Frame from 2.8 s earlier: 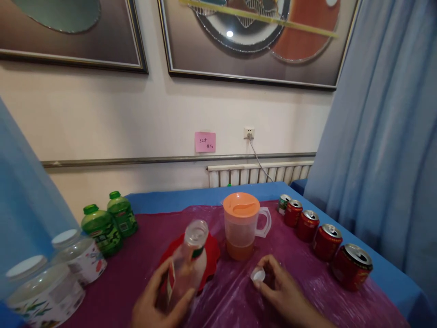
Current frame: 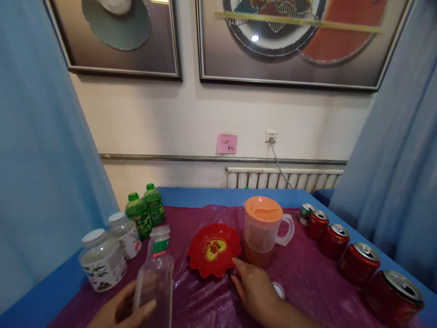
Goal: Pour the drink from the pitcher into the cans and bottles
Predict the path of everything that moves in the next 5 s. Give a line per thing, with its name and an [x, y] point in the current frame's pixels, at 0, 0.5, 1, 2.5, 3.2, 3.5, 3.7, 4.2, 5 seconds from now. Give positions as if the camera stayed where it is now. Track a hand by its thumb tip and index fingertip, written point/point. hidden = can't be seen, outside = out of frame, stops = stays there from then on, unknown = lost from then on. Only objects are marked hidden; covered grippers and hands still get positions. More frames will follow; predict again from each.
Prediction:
clear plastic bottle with red and green label: hidden [201, 221] [208, 234] [211, 238] stops
clear pitcher with orange lid: [262, 231] [262, 231] hidden [253, 208] stops
right hand: [237, 276]/[230, 266] [294, 222]/[296, 215] unknown

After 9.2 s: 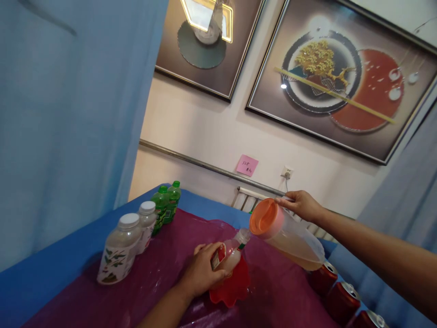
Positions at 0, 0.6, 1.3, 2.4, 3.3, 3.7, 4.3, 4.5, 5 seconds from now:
clear plastic bottle with red and green label: [230, 255] [228, 255] [227, 249] [233, 256] [233, 265] stops
white bottle cap: hidden outside outside [273, 269] [257, 244] [258, 244] [241, 237] [244, 241] [255, 240]
clear pitcher with orange lid: [286, 235] [279, 253] [287, 251] stops
left hand: [224, 274]/[225, 247] [225, 267]/[222, 243] [229, 257]/[223, 240] [232, 266]/[228, 243] [233, 280]/[233, 250] [232, 281]/[233, 251] [229, 272]/[228, 246] [229, 275]/[229, 247] [231, 276]/[232, 248]
right hand: [274, 200]/[291, 208] [301, 229]/[306, 247] [311, 301]/[308, 300] [270, 271]/[272, 266] [251, 250]/[255, 236] [259, 251]/[260, 234] [257, 280]/[257, 255] [260, 253]/[261, 234] [255, 247]/[258, 233]

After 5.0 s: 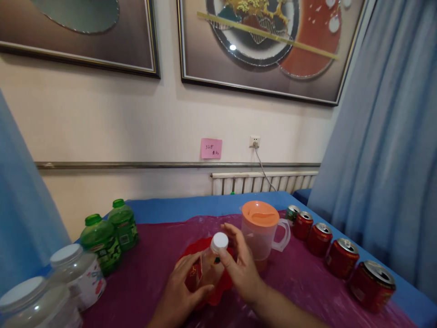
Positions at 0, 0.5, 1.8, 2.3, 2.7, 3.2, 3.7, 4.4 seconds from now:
clear plastic bottle with red and green label: [210, 268] [211, 272] [212, 268] [279, 271] [308, 229] [278, 204] [279, 207] [286, 217]
white bottle cap: [220, 241] [222, 249] [219, 238] [297, 225] [316, 203] [283, 187] [283, 190] [289, 199]
left hand: [209, 284]/[205, 254] [210, 284]/[205, 254] [207, 284]/[202, 251] [201, 266]/[199, 250] [199, 262]/[198, 252] unknown
right hand: [220, 251]/[223, 230] [217, 256]/[223, 245] [213, 254]/[214, 240] [287, 238]/[285, 226] [306, 207]/[312, 208] [279, 190]/[283, 191] [287, 189]/[292, 190] outside

